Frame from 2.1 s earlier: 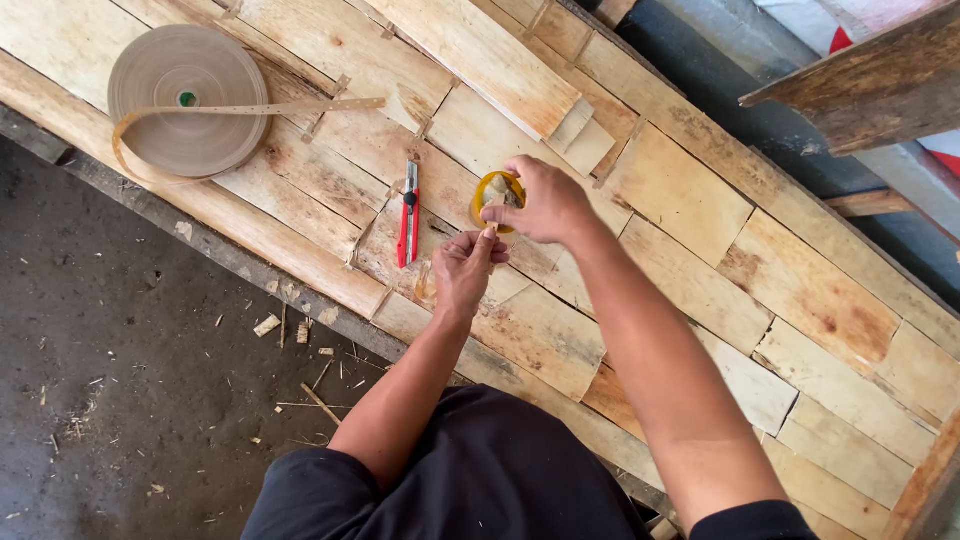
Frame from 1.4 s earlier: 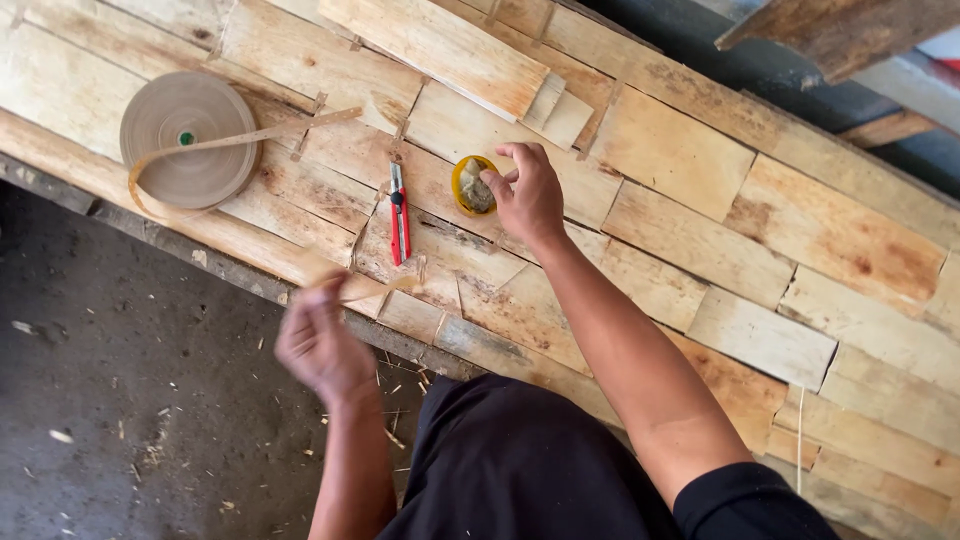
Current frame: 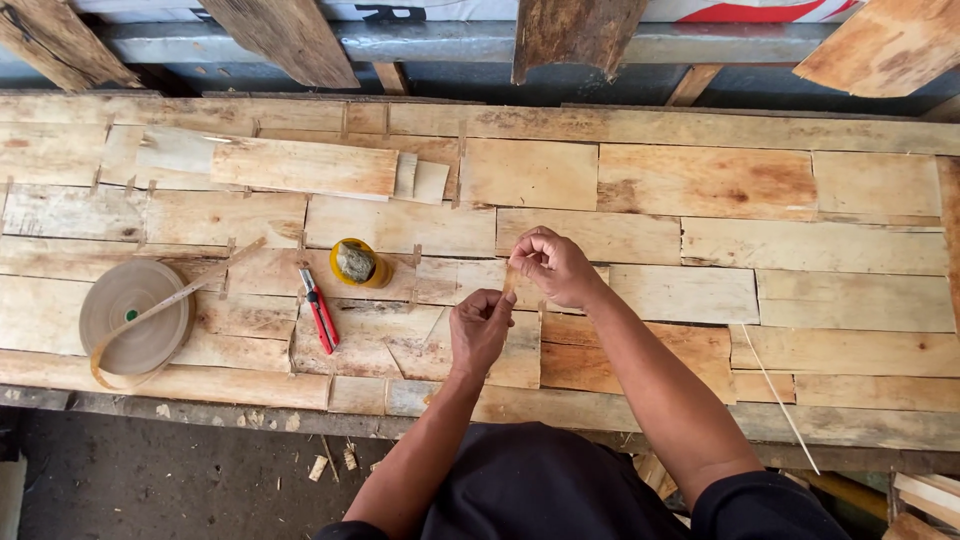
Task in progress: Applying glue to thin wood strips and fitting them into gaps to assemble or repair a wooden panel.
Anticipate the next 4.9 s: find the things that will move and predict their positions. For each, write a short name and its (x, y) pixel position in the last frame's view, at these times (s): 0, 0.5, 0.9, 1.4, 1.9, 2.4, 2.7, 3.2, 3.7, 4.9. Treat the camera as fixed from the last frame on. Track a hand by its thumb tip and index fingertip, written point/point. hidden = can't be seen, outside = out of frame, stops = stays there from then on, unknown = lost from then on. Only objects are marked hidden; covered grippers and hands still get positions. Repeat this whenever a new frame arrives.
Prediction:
brown paper tape strip: (510, 282) (516, 282) (511, 259) (507, 247) (504, 245) (505, 249) (505, 247) (504, 252) (505, 268) (495, 265)
left hand: (512, 294)/(512, 304) (514, 283)/(520, 295) (512, 264)/(517, 275) (508, 253)/(514, 268) (506, 253)/(514, 269) (505, 256)/(512, 267) (505, 256)/(511, 268) (506, 257)/(510, 272) (506, 263)/(501, 271) (495, 274)/(500, 277)
right hand: (513, 264)/(518, 265) (518, 258)/(526, 260) (512, 233)/(515, 233) (505, 229)/(508, 228) (503, 228)/(508, 228) (509, 218)/(519, 214) (500, 228)/(516, 218) (504, 252)/(513, 217) (502, 258)/(511, 222) (502, 260)/(489, 256)

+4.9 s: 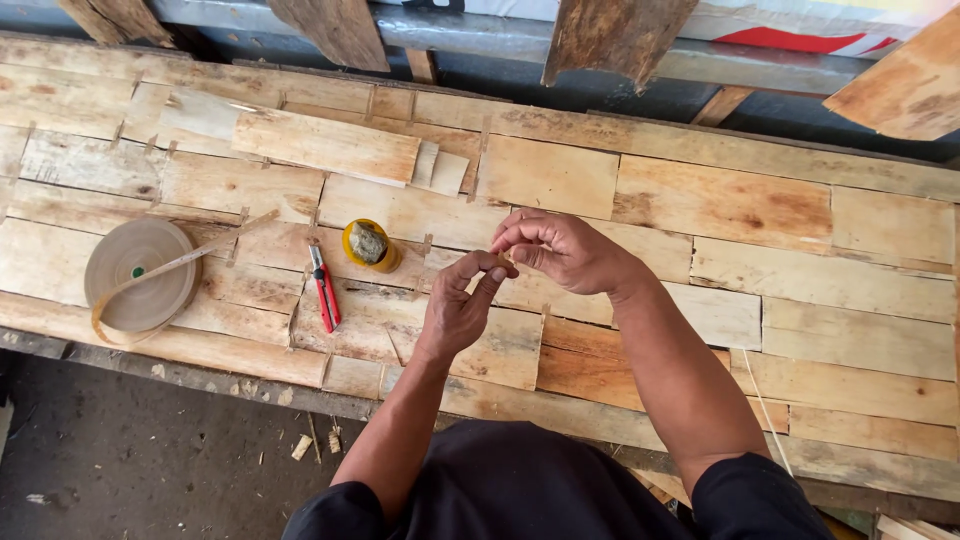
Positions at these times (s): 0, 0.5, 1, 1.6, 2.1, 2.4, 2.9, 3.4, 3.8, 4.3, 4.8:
brown paper tape strip: (502, 260) (513, 270) (517, 262) (519, 212) (519, 204) (520, 202) (520, 203) (519, 207) (494, 252) (479, 245) (459, 261)
left hand: (501, 269)/(506, 273) (515, 282)/(514, 279) (524, 266)/(513, 225) (521, 215)/(523, 227) (521, 208)/(523, 225) (522, 206)/(525, 224) (521, 209)/(523, 227) (521, 217)/(523, 233) (530, 221)/(532, 227) (448, 217)/(453, 217) (439, 244)/(443, 236)
right hand: (510, 255)/(497, 250) (511, 278)/(520, 271) (518, 267)/(528, 266) (525, 197)/(530, 197) (519, 192)/(525, 191) (519, 192)/(527, 191) (523, 192)/(543, 179) (515, 212)/(539, 176) (514, 214)/(537, 177) (513, 210)/(531, 180) (521, 211)/(525, 183)

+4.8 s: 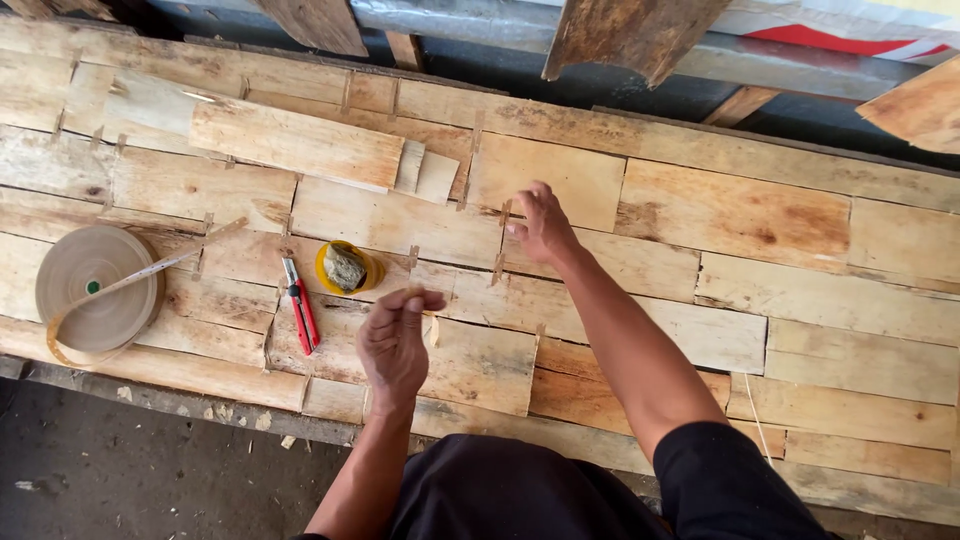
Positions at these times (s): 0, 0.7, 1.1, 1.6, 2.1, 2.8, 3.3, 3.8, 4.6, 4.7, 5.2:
brown paper tape strip: (435, 320) (562, 379) (590, 363) (607, 376) (628, 286) (605, 244) (607, 243) (609, 242) (609, 255) (631, 269) (582, 277)
left hand: (411, 300)/(417, 290) (560, 389)/(562, 380) (581, 369)/(584, 349) (574, 345)/(532, 270) (618, 294)/(620, 298) (605, 248)/(607, 262) (605, 250)/(611, 266) (612, 248)/(618, 264) (618, 265)/(614, 272) (636, 273)/(628, 279) (581, 282)/(583, 278)
right hand: (509, 228)/(515, 197) (564, 383)/(563, 369) (590, 382)/(602, 379) (640, 382)/(650, 382) (651, 280)/(655, 275) (607, 232)/(614, 231) (606, 232)/(617, 232) (603, 238)/(628, 218) (598, 249)/(620, 218) stops

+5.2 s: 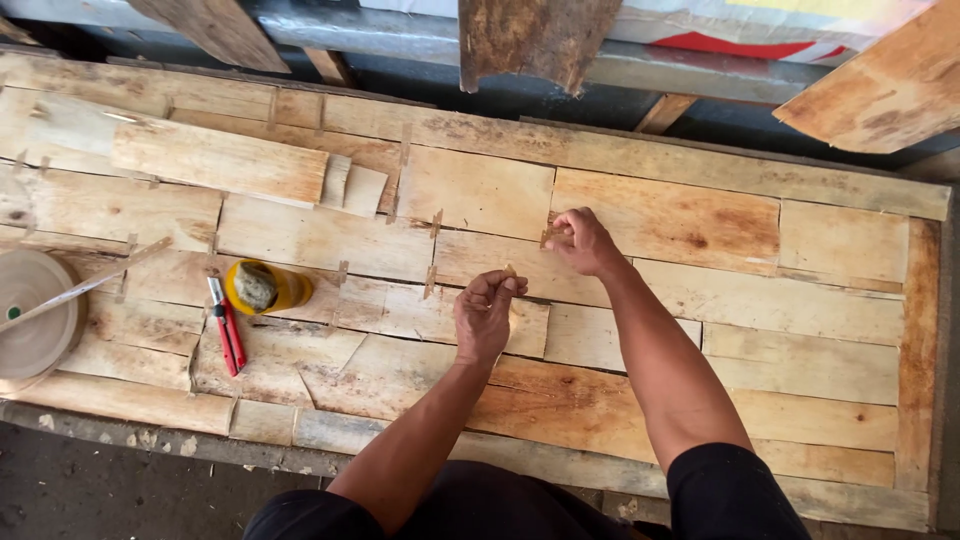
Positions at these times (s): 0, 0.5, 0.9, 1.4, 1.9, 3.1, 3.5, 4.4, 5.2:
brown paper tape strip: (511, 276) (523, 297) (530, 310) (527, 319) (556, 249) (570, 254) (557, 186) stops
left hand: (511, 281)/(514, 276) (524, 306)/(527, 300) (530, 319)/(533, 308) (485, 268)/(484, 240) (554, 262)/(556, 268) (562, 200)/(564, 205) (554, 196)/(555, 201) (556, 193)/(558, 198) (557, 184)/(560, 202)
right hand: (545, 248)/(557, 222) (531, 300)/(521, 285) (528, 321)/(539, 311) (548, 315)/(564, 317) (569, 236)/(575, 231) (578, 177)/(565, 147) (563, 162)/(566, 160) (555, 166)/(560, 167) (556, 168)/(565, 166)

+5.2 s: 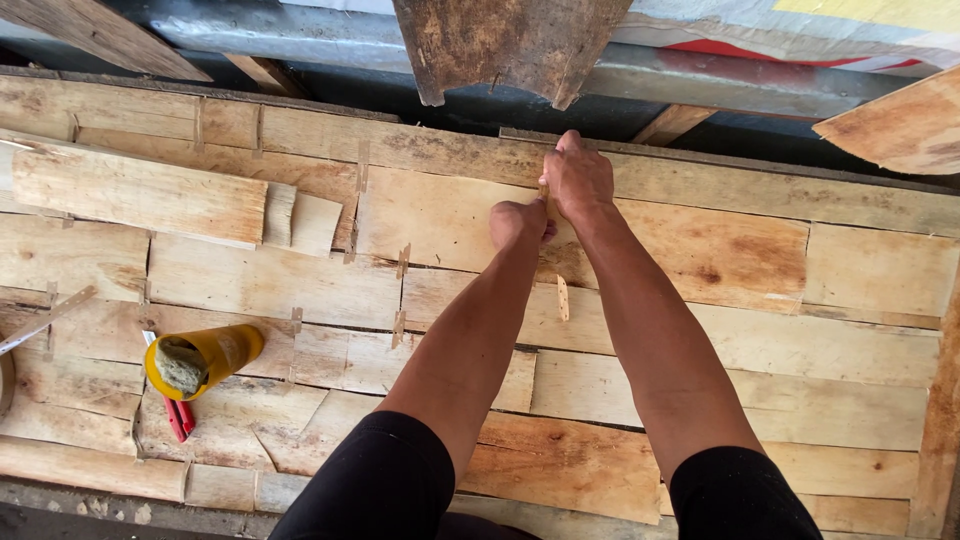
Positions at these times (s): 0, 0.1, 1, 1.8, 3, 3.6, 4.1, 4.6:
brown paper tape strip: (543, 198) (543, 198) (558, 291) (569, 260) outside outside outside outside
left hand: (544, 197)/(547, 220) (545, 195)/(549, 219) (544, 195)/(546, 222) (568, 259)/(568, 263) outside outside outside outside
right hand: (542, 176)/(554, 174) (541, 180)/(556, 174) (538, 199)/(567, 176) (534, 199)/(564, 171) (498, 362)/(497, 355) outside outside outside

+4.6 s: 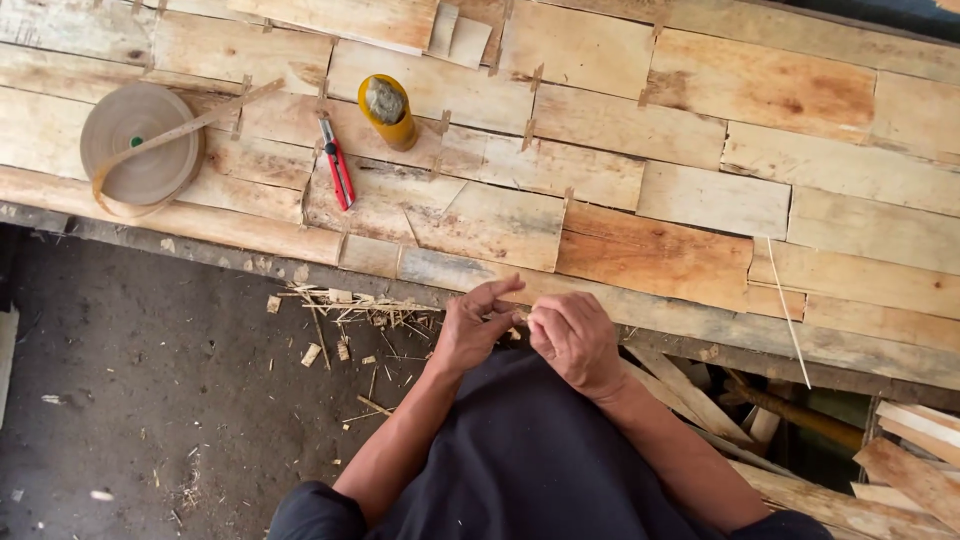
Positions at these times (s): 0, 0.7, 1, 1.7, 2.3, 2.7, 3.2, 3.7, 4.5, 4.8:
brown paper tape strip: (523, 314) (627, 257) (630, 228) (620, 212) (621, 211) (624, 212) (621, 216) (615, 218) (608, 263) (527, 283)
left hand: (517, 314)/(518, 282) (616, 262)/(608, 267) (626, 233)/(623, 246) (625, 218)/(613, 227) (621, 219)/(613, 228) (621, 225)/(604, 234) (618, 222)/(606, 233) (620, 218)/(615, 226) (613, 257)/(610, 259) (519, 276)/(519, 275)
right hand: (527, 321)/(536, 317) (644, 249)/(643, 247) (641, 215)/(644, 215) (618, 203)/(628, 204) (619, 203)/(630, 201) (624, 196)/(645, 184) (621, 205)/(641, 186) (612, 219)/(635, 179) (614, 216)/(632, 180) (618, 223)/(629, 182)

